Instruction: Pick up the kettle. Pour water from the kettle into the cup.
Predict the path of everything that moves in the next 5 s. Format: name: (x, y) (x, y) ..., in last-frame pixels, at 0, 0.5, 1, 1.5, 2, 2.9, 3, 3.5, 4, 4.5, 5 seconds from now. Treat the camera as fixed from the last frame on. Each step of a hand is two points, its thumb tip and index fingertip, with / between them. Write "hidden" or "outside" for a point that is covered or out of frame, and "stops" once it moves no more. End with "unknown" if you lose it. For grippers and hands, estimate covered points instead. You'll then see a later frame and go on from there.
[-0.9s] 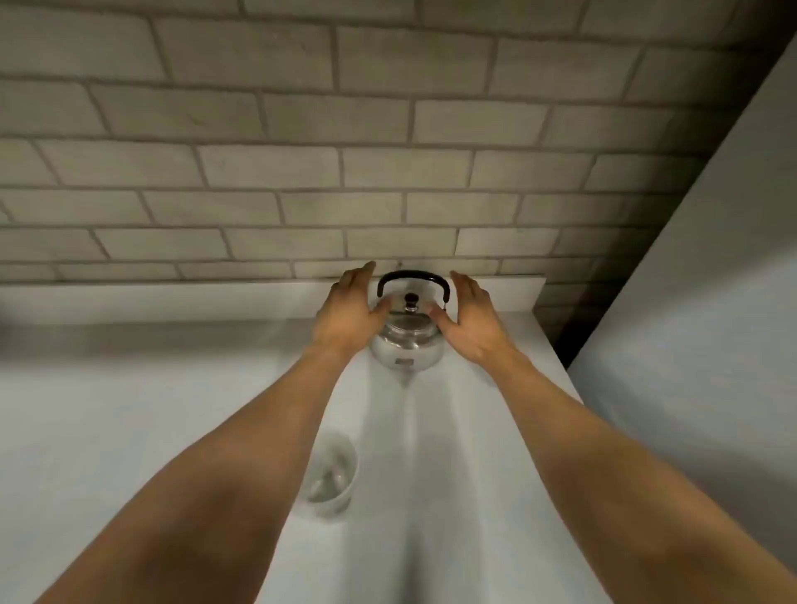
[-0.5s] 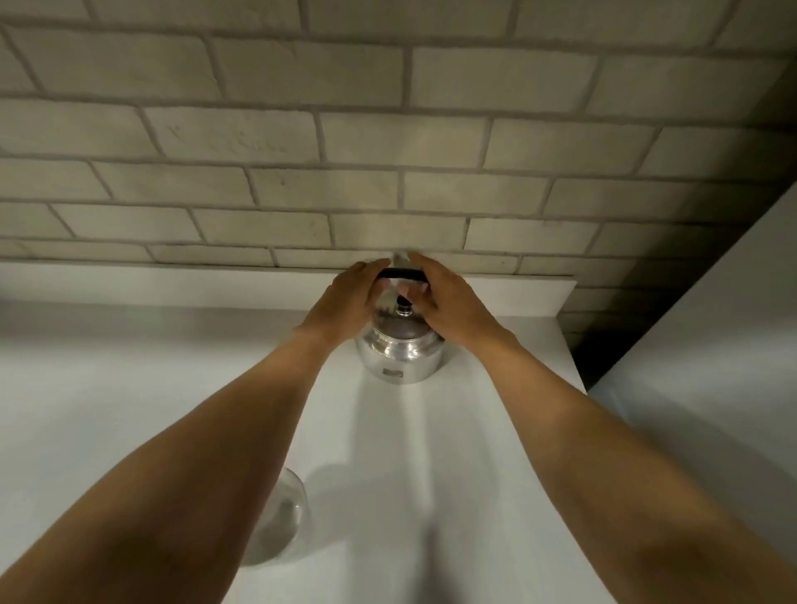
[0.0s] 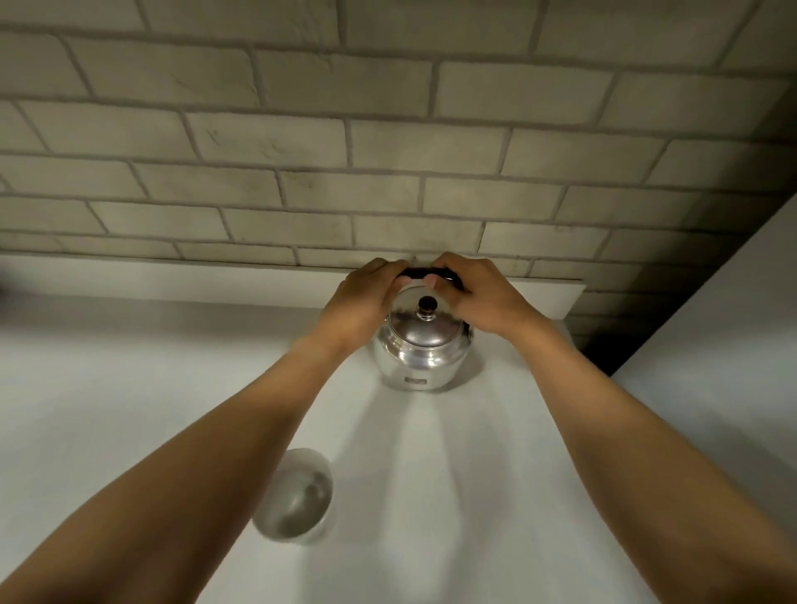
silver kettle with black handle: (423, 338) (448, 464) (459, 528) (451, 539) (456, 516) (469, 488) (471, 486) (473, 479) (476, 477) stops
left hand: (405, 275)/(410, 271) (419, 398)/(422, 362) (447, 600)/(433, 521) (420, 589)/(419, 515) (410, 557)/(404, 498) (413, 541)/(398, 482) (414, 540)/(400, 480) (415, 534)/(401, 475) (413, 537)/(398, 477) stops
right hand: (427, 276)/(429, 283) (446, 381)/(441, 375) (439, 461)/(436, 442) (393, 467)/(393, 443) (324, 468)/(334, 438) (279, 477)/(299, 446) (282, 478)/(301, 447) (274, 476)/(303, 449) (271, 475)/(301, 449) (263, 474)/(297, 449) (264, 468)/(307, 447)

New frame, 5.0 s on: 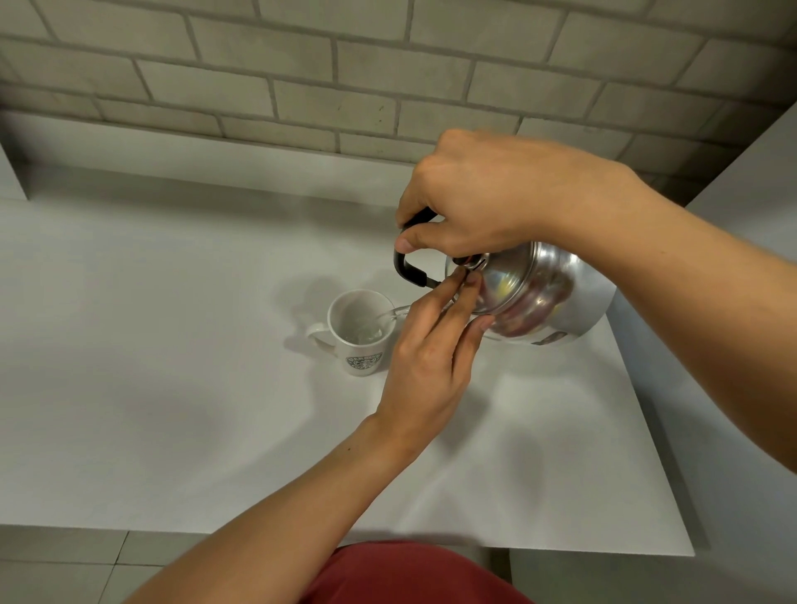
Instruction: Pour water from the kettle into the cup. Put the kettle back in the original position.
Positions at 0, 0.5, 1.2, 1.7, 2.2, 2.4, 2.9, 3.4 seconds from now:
silver kettle with black handle: (529, 279) (528, 279) (511, 294) (499, 321) (508, 331) (496, 300) (449, 218) (443, 216)
left hand: (476, 316)/(466, 276) (475, 315)/(466, 276) (466, 324)/(459, 282) (449, 308)/(449, 282) (487, 265)/(503, 235) (478, 232)/(493, 210) (430, 170)/(437, 156) (422, 169)/(434, 157)
right hand: (386, 240)/(408, 241) (382, 246)/(407, 244) (398, 232)/(402, 232) (489, 239)/(483, 225) (524, 259)/(517, 243) (533, 237)/(516, 214) (493, 180)/(481, 173) (487, 182)/(473, 170)

